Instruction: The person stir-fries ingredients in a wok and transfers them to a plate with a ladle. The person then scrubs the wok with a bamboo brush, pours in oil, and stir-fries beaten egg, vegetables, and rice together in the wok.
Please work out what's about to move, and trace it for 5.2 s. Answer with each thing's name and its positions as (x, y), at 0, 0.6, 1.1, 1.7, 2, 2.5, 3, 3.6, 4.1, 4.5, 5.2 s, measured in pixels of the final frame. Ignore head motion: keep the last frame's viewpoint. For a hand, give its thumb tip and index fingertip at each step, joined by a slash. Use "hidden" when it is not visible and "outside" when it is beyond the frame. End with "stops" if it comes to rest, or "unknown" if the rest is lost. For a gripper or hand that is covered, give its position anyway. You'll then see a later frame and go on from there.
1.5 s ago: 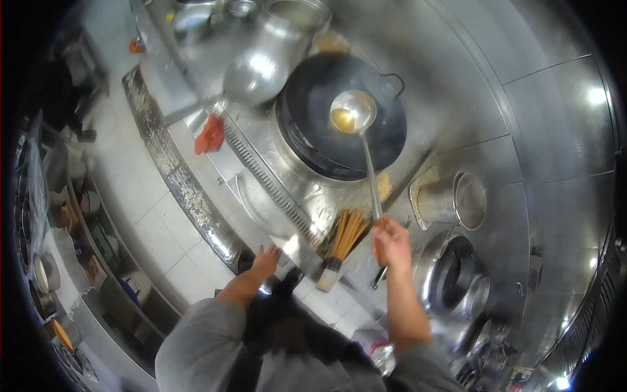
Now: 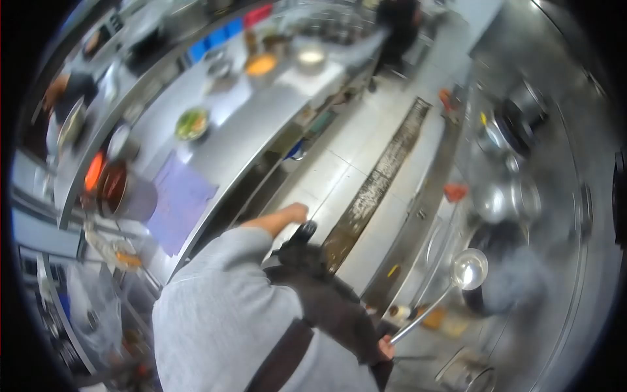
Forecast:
long steel ladle with wooden handle: (441, 299) (348, 109) (275, 53) (266, 49) (268, 50) (266, 48) (293, 50) (490, 219) (508, 292) (546, 291) (502, 285)
left hand: (301, 218)/(302, 214) (246, 135)/(248, 135) (236, 127)/(235, 122) (237, 127)/(235, 123) (239, 127)/(236, 123) (240, 128)/(238, 122) (245, 130)/(244, 125) (256, 135)/(254, 129) (294, 150)/(290, 141) (318, 168)/(316, 162) (371, 192)/(369, 187)
right hand: (381, 339)/(385, 334) (354, 179)/(355, 171) (302, 71)/(297, 58) (287, 46)/(293, 54) (285, 46)/(291, 54) (282, 43)/(287, 53) (309, 63)/(309, 71) (479, 266)/(476, 258) (486, 311)/(491, 312) (507, 322)/(524, 319) (469, 292)/(475, 298)

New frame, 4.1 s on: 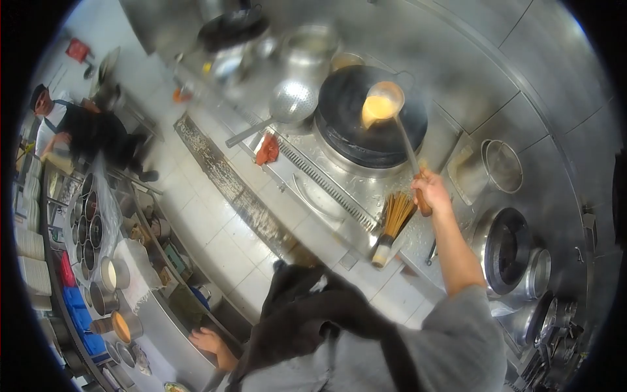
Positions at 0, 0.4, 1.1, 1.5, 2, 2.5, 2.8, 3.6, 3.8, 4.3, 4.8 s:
long steel ladle with wooden handle: (404, 135) (430, 86) (390, 138) (425, 145) (534, 191) (518, 191) (513, 186) (532, 183) (501, 166) (397, 133) (377, 134)
round fine-mesh strainer with handle: (502, 168) (502, 168) (502, 168) (502, 168) (504, 169) (470, 120) (468, 122) (496, 161) stops
left hand: (200, 327)/(192, 329) (218, 297)/(212, 295) (245, 251)/(241, 250) (389, 215)/(389, 219) (485, 193)/(482, 196) (450, 180)/(448, 172) (446, 183)/(444, 175) (474, 196)/(473, 191) (471, 201)/(464, 202) (265, 253)/(267, 263) (232, 275)/(232, 279)
right hand: (414, 181)/(419, 164) (443, 165)/(452, 137) (382, 194)/(392, 182) (428, 199)/(423, 193) (520, 235)/(519, 226) (521, 226)/(520, 218) (519, 222)/(517, 217) (535, 234)/(532, 223) (513, 227)/(508, 215) (418, 198)/(419, 177) (384, 184)/(392, 172)

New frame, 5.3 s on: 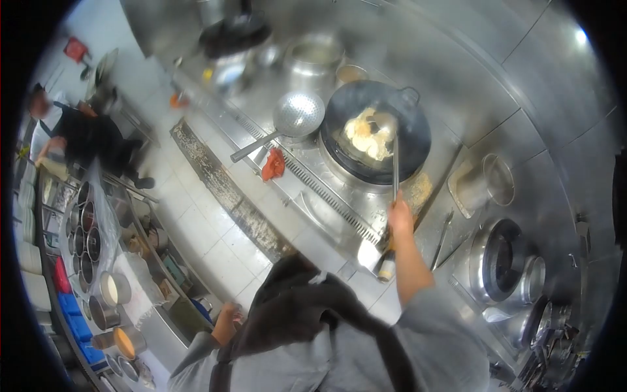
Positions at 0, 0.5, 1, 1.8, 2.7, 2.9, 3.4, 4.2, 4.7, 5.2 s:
shallow steel ingredient bowl: hidden hidden hidden (226, 378) (226, 378) (226, 378) (256, 379) (176, 289) (124, 228) (120, 214)
left hand: (240, 303)/(241, 307) (237, 285)/(239, 287) (248, 304)/(248, 305) (239, 310)/(240, 312) (241, 249)/(243, 249) (241, 318)/(240, 312) (280, 385)/(280, 387) (245, 312)/(245, 314) (184, 252)/(182, 254) (170, 237)/(169, 239)
right hand: (392, 201)/(400, 187) (392, 204)/(395, 189) (417, 210)/(418, 191) (410, 204)/(412, 189) (366, 152)/(361, 145) (301, 172)/(294, 172) (170, 191)/(152, 199) (110, 224)/(110, 221) (104, 243)/(101, 243) (108, 226)/(101, 227)

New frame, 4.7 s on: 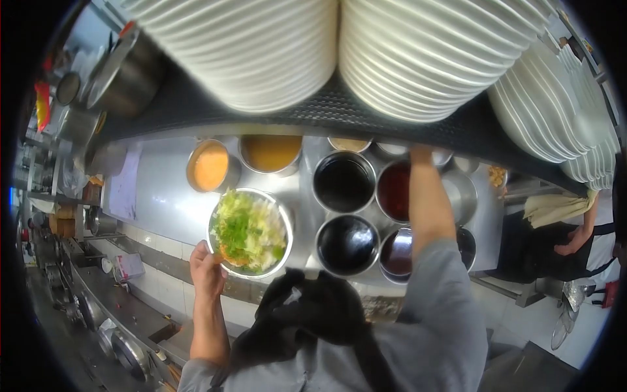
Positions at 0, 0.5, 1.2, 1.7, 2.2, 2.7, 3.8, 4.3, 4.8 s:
shallow steel ingredient bowl: (250, 232) (300, 234) (337, 227) (345, 225) (321, 231) (321, 242) (237, 214) (251, 205) (252, 208)
left hand: (217, 250)/(215, 248) (245, 252)/(245, 248) (264, 244)/(266, 232) (269, 245)/(270, 232) (266, 246)/(267, 237) (266, 241)/(265, 235) (250, 227)/(248, 226) stops
right hand: (404, 109)/(410, 103) (419, 135)/(426, 122) (401, 161)/(401, 156) (406, 146)/(408, 136) (407, 132)/(409, 119) (439, 132)/(435, 128) (360, 123)/(363, 122) (362, 122)/(365, 121) (367, 122)/(368, 123)

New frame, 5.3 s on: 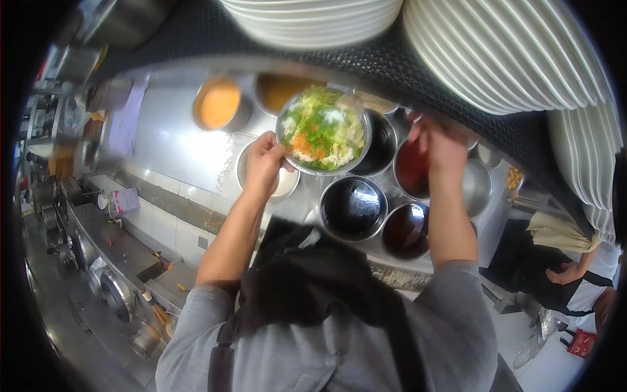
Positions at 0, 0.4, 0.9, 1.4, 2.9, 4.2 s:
long steel ladle with wooden handle: hidden hidden hidden (216, 371) (199, 337) (174, 304)
shallow steel ingredient bowl: (323, 131) (317, 145) (206, 226) (222, 305) (201, 347) (209, 348)
left hand: (288, 146)/(284, 148) (280, 160)/(281, 155) (213, 232)/(213, 229) (239, 285)/(235, 283) (249, 329)/(250, 334) (255, 334)/(258, 334)
right hand: (431, 112)/(420, 113) (475, 113)/(474, 110) (454, 72)/(454, 67) (254, 170)/(251, 159) (166, 306)/(165, 319) (141, 252)/(141, 264)

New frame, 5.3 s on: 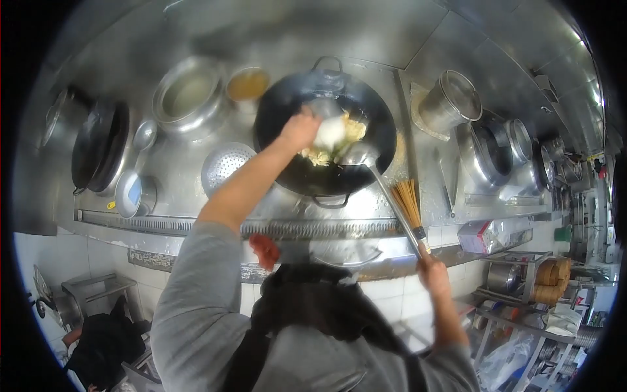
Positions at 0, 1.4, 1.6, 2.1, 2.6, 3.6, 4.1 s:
shallow steel ingredient bowl: (323, 120) (309, 386) outside outside outside hidden hidden
left hand: (311, 123)/(313, 115) (313, 387)/(313, 386) outside outside outside (340, 341)/(342, 341) (335, 368)/(333, 374)
right hand: (421, 262)/(422, 240) (326, 272)/(312, 269) (316, 309)/(308, 307) (317, 307)/(314, 304) (349, 276)/(346, 273) (352, 271)/(349, 269) (352, 271)/(350, 269)

